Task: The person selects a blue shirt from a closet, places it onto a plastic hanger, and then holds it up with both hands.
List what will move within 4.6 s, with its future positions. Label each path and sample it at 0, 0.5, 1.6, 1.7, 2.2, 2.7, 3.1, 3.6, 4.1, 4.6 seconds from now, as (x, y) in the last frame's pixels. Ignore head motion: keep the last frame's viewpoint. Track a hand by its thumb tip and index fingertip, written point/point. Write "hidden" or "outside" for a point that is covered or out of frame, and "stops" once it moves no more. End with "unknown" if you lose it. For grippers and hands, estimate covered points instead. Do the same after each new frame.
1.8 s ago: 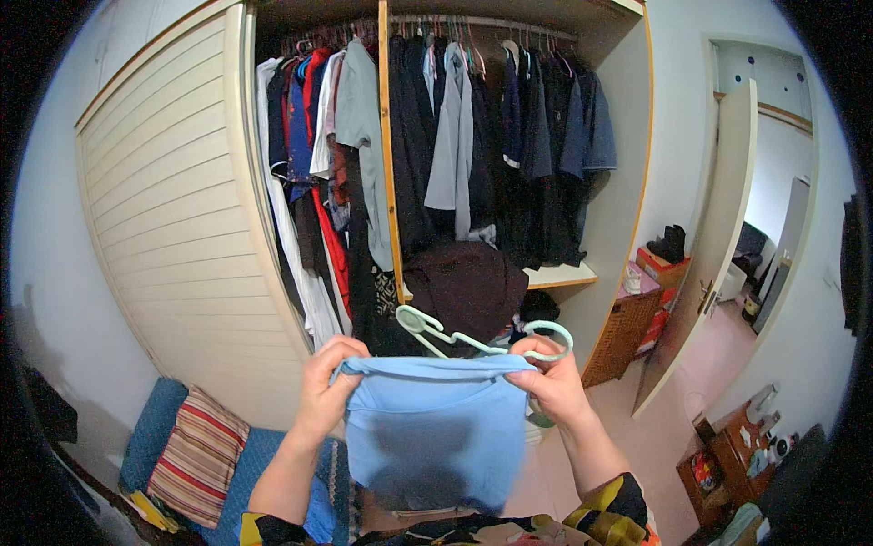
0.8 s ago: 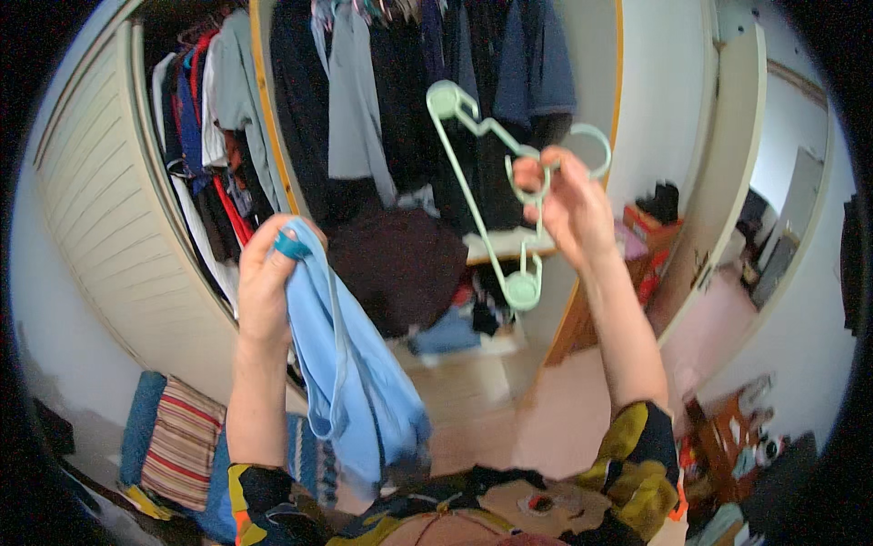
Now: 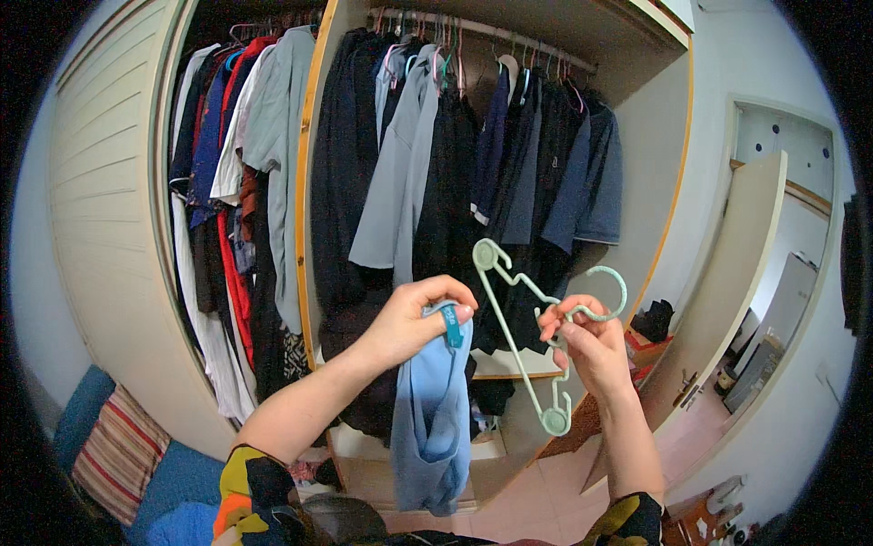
light blue shirt: (432, 416) (351, 359) (441, 326) (434, 325) (371, 326) (334, 337) (348, 334) (348, 332) (330, 343) (328, 351)
pale green plastic hanger: (535, 325) (456, 265) (536, 153) (517, 127) (479, 56) (472, 51) (469, 54) (477, 62) stops
left hand: (469, 313)/(472, 308) (411, 248)/(411, 246) (455, 212)/(463, 229) (445, 213)/(453, 233) (376, 241)/(385, 261) (334, 258)/(347, 273) (334, 262)/(347, 277) (333, 260)/(343, 277) (308, 267)/(318, 285) (307, 275)/(318, 291)
right hand: (568, 324)/(563, 309) (490, 250)/(484, 225) (570, 229)/(571, 197) (548, 177)/(549, 147) (489, 67)/(490, 62) (476, 55)/(477, 53) (472, 50)/(482, 56) (490, 62)/(497, 59) (492, 60)/(492, 58) (501, 68)/(503, 61)

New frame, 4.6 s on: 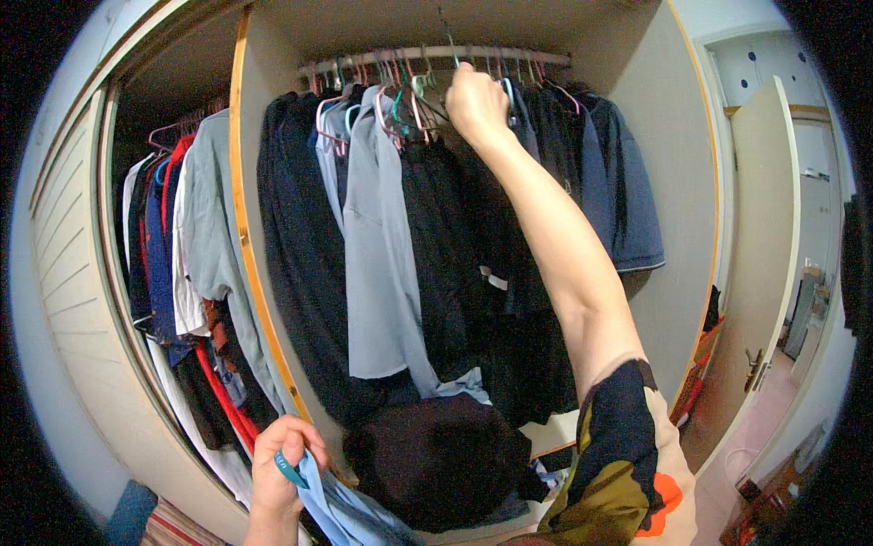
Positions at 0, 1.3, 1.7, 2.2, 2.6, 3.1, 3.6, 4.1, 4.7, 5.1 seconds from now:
light blue shirt: (341, 512) (411, 520) (403, 501) (346, 509) (331, 516) (313, 516) (245, 487) (220, 372) (269, 391) (263, 382)
light blue wire hanger: (461, 75) (431, 427) (447, 429) (372, 339) (400, 273) (444, 259) (417, 269) (452, 308) (298, 230) (166, 228)
left hand: (289, 433)/(314, 440) (374, 420)/(337, 367) (348, 381)/(350, 386) (300, 376)/(308, 362) (284, 398)/(297, 395) (281, 400)/(294, 398) (185, 322)/(181, 301) (186, 190)/(167, 173) (226, 193)/(203, 167) (220, 198)/(205, 172)
right hand: (465, 86)/(466, 78) (444, 448)/(436, 481) (484, 447)/(475, 479) (375, 288)/(361, 304) (407, 239)/(418, 259) (454, 215)/(460, 240) (428, 225)/(442, 253) (489, 254)/(501, 290) (300, 151)/(303, 189) (155, 184)/(178, 201)

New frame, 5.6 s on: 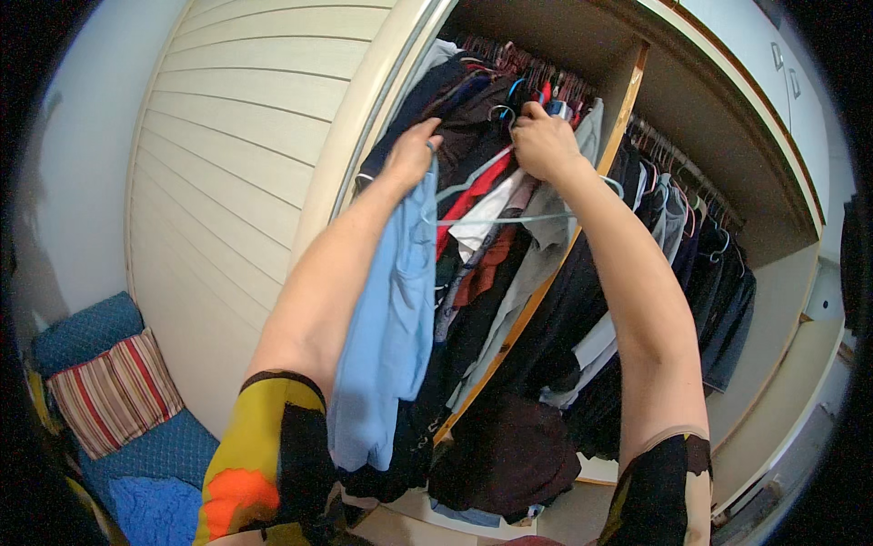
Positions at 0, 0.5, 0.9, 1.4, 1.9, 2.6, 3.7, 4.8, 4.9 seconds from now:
light blue shirt: (386, 321) (364, 322) (352, 329) (329, 341) (361, 338) (394, 310) (429, 244) (447, 221) (437, 219)
light blue wire hanger: (518, 191) (558, 217) (544, 218) (531, 212) (542, 223) (517, 201) (556, 196) stops
left hand: (438, 138)/(438, 121) (427, 152)/(434, 121) (400, 163)/(423, 144) (384, 170)/(390, 158) (430, 185)/(441, 172) (477, 163)/(502, 160) (510, 62)/(513, 60) (535, 52)/(527, 50) (526, 41)/(519, 40)
right hand: (525, 145)/(525, 141) (552, 165)/(543, 153) (540, 164)/(535, 158) (540, 156)/(535, 151) (547, 165)/(539, 156) (506, 143)/(501, 133) (518, 156)/(520, 155) (501, 140)/(498, 117) (500, 145)/(500, 132)

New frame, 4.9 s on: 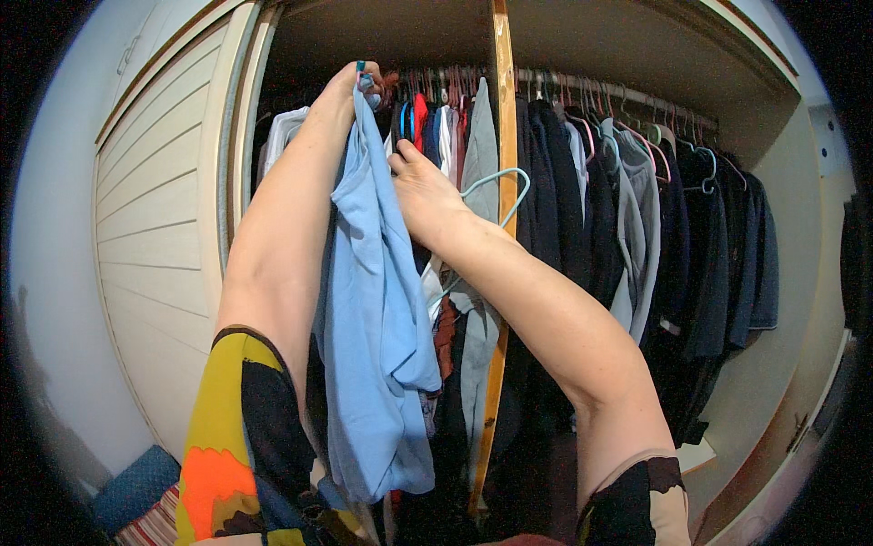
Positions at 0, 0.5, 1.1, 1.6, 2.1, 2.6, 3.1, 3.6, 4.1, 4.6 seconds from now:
light blue shirt: (378, 300) (378, 283) (234, 452) hidden hidden hidden hidden hidden hidden hidden
light blue wire hanger: (477, 218) (480, 217) (449, 241) (416, 352) (567, 491) outside hidden hidden hidden hidden
pink wire hanger: (382, 79) (387, 53) (213, 167) hidden hidden hidden hidden hidden hidden hidden
black garment with tie strings: hidden hidden (337, 145) (245, 235) (150, 380) hidden hidden hidden hidden hidden
left hand: (379, 70)/(371, 74) (385, 43)/(380, 45) (164, 217)/(216, 127) unknown
right hand: (392, 201)/(388, 186) (390, 196)/(373, 166) (399, 200)/(402, 197) (361, 289)/(364, 288) (567, 423)/(541, 425) (463, 523)/(434, 516) unknown

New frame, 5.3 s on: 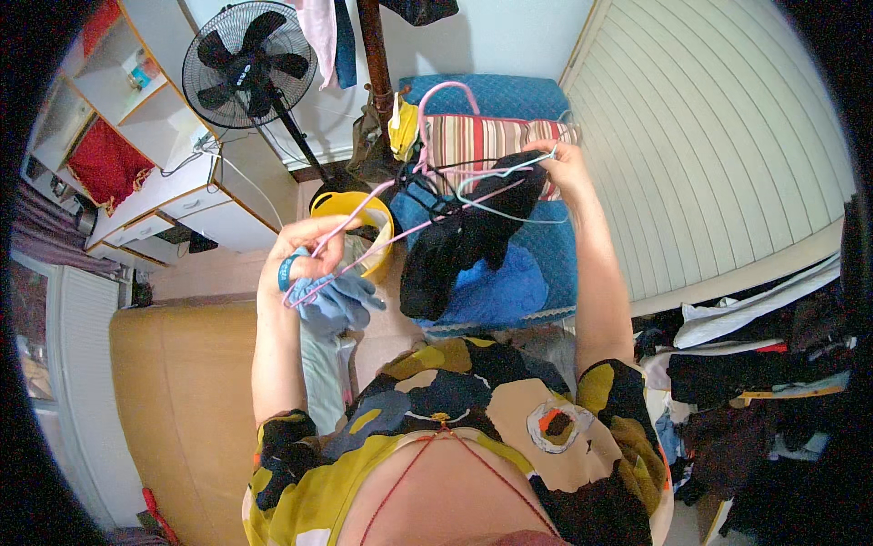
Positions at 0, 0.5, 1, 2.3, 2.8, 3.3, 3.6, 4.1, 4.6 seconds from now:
light blue shirt: (331, 298) (411, 292) (435, 263) (434, 268) (418, 264) (463, 261) (509, 249) (481, 235) (467, 260)
light blue wire hanger: (516, 188) (512, 175) (573, 155) (562, 177) (555, 243) (559, 209) (540, 211) (537, 235) (544, 253)
pink wire hanger: (416, 205) (466, 160) (522, 157) (525, 194) (542, 254) (524, 232) (514, 220) (448, 205) (449, 211)
black garment with tie strings: (467, 239) (446, 249) (456, 262) stops
left hand: (321, 270)/(353, 221) (376, 226)/(393, 170) (440, 203)/(437, 177) (408, 231)/(416, 229) (368, 214)/(374, 220) (458, 256)/(453, 264) (491, 232)/(491, 233) (442, 221)/(440, 226) (455, 221)/(455, 220)
right hand: (535, 160)/(527, 151) (532, 155)/(519, 142) (587, 138)/(574, 115) (574, 169)/(564, 156) (565, 228)/(562, 226) (563, 193)/(542, 194) (553, 191)/(533, 191) (542, 228)/(546, 228) (462, 191)/(444, 155)

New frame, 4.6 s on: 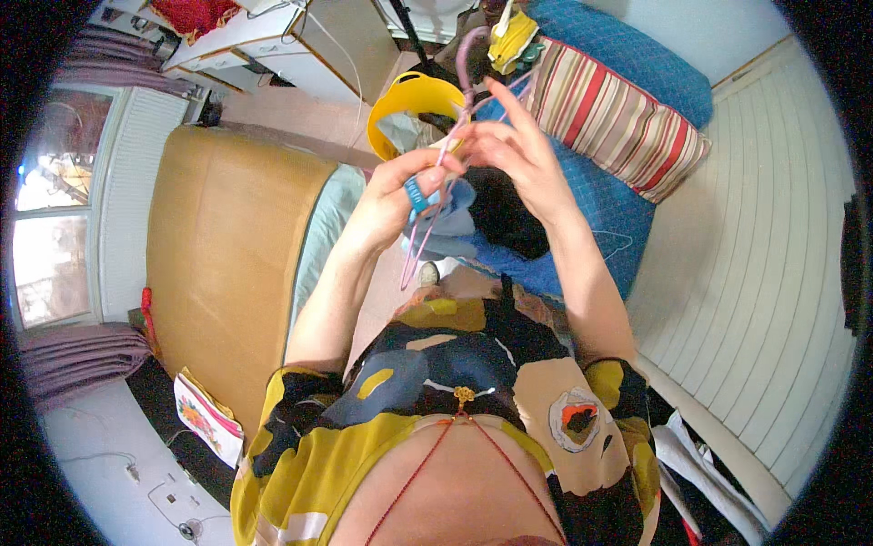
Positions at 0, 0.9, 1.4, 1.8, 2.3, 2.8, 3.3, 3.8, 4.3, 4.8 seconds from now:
light blue shirt: (443, 225) (226, 243) (262, 257) (277, 271) (281, 261) (287, 265) (259, 275) (261, 260) (291, 243) (294, 214)
pink wire hanger: (457, 157) (327, 179) (309, 180) (311, 150) (304, 132) (262, 171) (327, 276) (295, 270) (333, 217) (327, 220)
left hand: (447, 174)/(461, 170) (193, 184)/(204, 173) (197, 236)/(192, 212) (213, 255)/(197, 224) (232, 255)/(219, 215) (250, 238)/(258, 227) (226, 216)/(232, 213) (236, 214)/(239, 207) (245, 221)/(244, 213) (256, 213)/(262, 201)
right hand: (486, 139)/(492, 86) (307, 211)/(308, 199) (312, 203)/(306, 196) (317, 170)/(311, 171) (303, 148)/(299, 137) (258, 190)/(254, 170) (291, 163)/(299, 212) (255, 198)/(265, 230) (298, 132)/(316, 160) (298, 140)/(320, 169)

